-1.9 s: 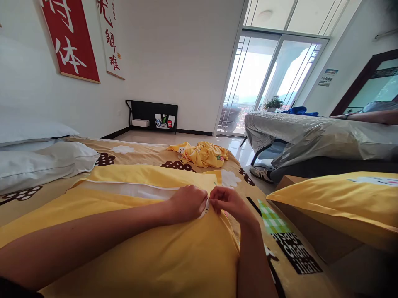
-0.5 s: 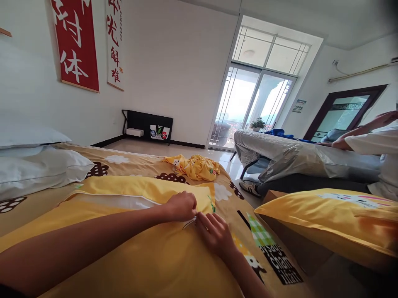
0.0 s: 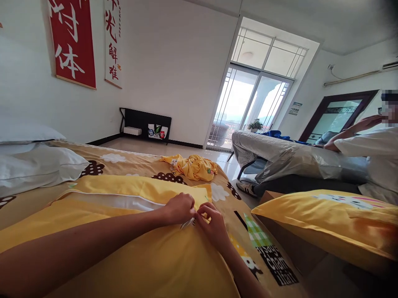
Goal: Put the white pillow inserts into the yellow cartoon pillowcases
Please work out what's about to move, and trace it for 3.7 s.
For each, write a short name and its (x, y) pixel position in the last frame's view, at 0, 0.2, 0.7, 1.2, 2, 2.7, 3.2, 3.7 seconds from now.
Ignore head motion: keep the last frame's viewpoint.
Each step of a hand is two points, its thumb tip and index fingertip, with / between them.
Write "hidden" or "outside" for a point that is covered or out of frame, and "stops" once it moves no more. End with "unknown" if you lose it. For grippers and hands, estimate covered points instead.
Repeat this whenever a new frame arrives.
yellow pillowcase with pillow inside: (134, 244) (133, 245) (128, 246) (129, 247) (129, 256) (138, 247) (117, 254) (100, 247)
left hand: (192, 210)/(192, 213) (192, 212)/(191, 214) (189, 211)/(190, 216) (193, 211)/(194, 216) (194, 216)/(190, 224) (186, 211)/(181, 219) (137, 198)/(131, 205) (108, 196)/(107, 203)
right hand: (196, 212)/(196, 218) (194, 216)/(192, 217) (197, 216)/(191, 217) (199, 216)/(195, 216) (195, 221)/(193, 223) (200, 220)/(200, 223) (198, 220)/(199, 223) (127, 216)/(130, 196)

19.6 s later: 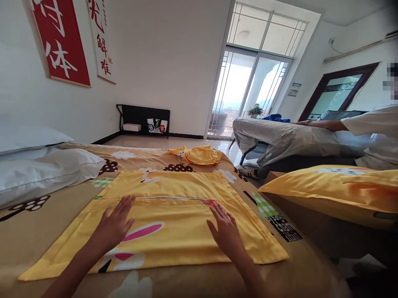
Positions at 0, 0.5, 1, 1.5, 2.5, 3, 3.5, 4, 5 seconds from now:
left hand: (128, 217)/(133, 200) (165, 215)/(167, 202) (164, 233)/(169, 219) (106, 225)/(111, 219) (170, 191)/(171, 185) (139, 177)/(135, 172) (153, 176)/(155, 169) (147, 181)/(146, 175) (145, 203)/(150, 196)
right hand: (210, 222)/(209, 209) (172, 254)/(165, 241) (181, 236)/(179, 220) (213, 238)/(215, 218) unknown

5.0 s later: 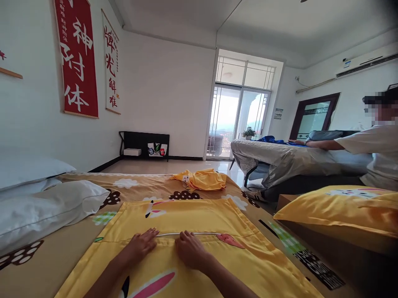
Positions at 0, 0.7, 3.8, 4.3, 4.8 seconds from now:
yellow rabbit-print pillowcase: (179, 244) (190, 242) (231, 245) stops
white pillow insert with navy stripe: (45, 209) (45, 209) hidden (107, 271) (213, 174)
left hand: (153, 243)/(157, 232) (182, 238)/(182, 227) unknown
right hand: (180, 251)/(177, 250) (179, 262)/(176, 259) (176, 274)/(169, 270) (88, 290)/(83, 285) (231, 131)/(230, 145)

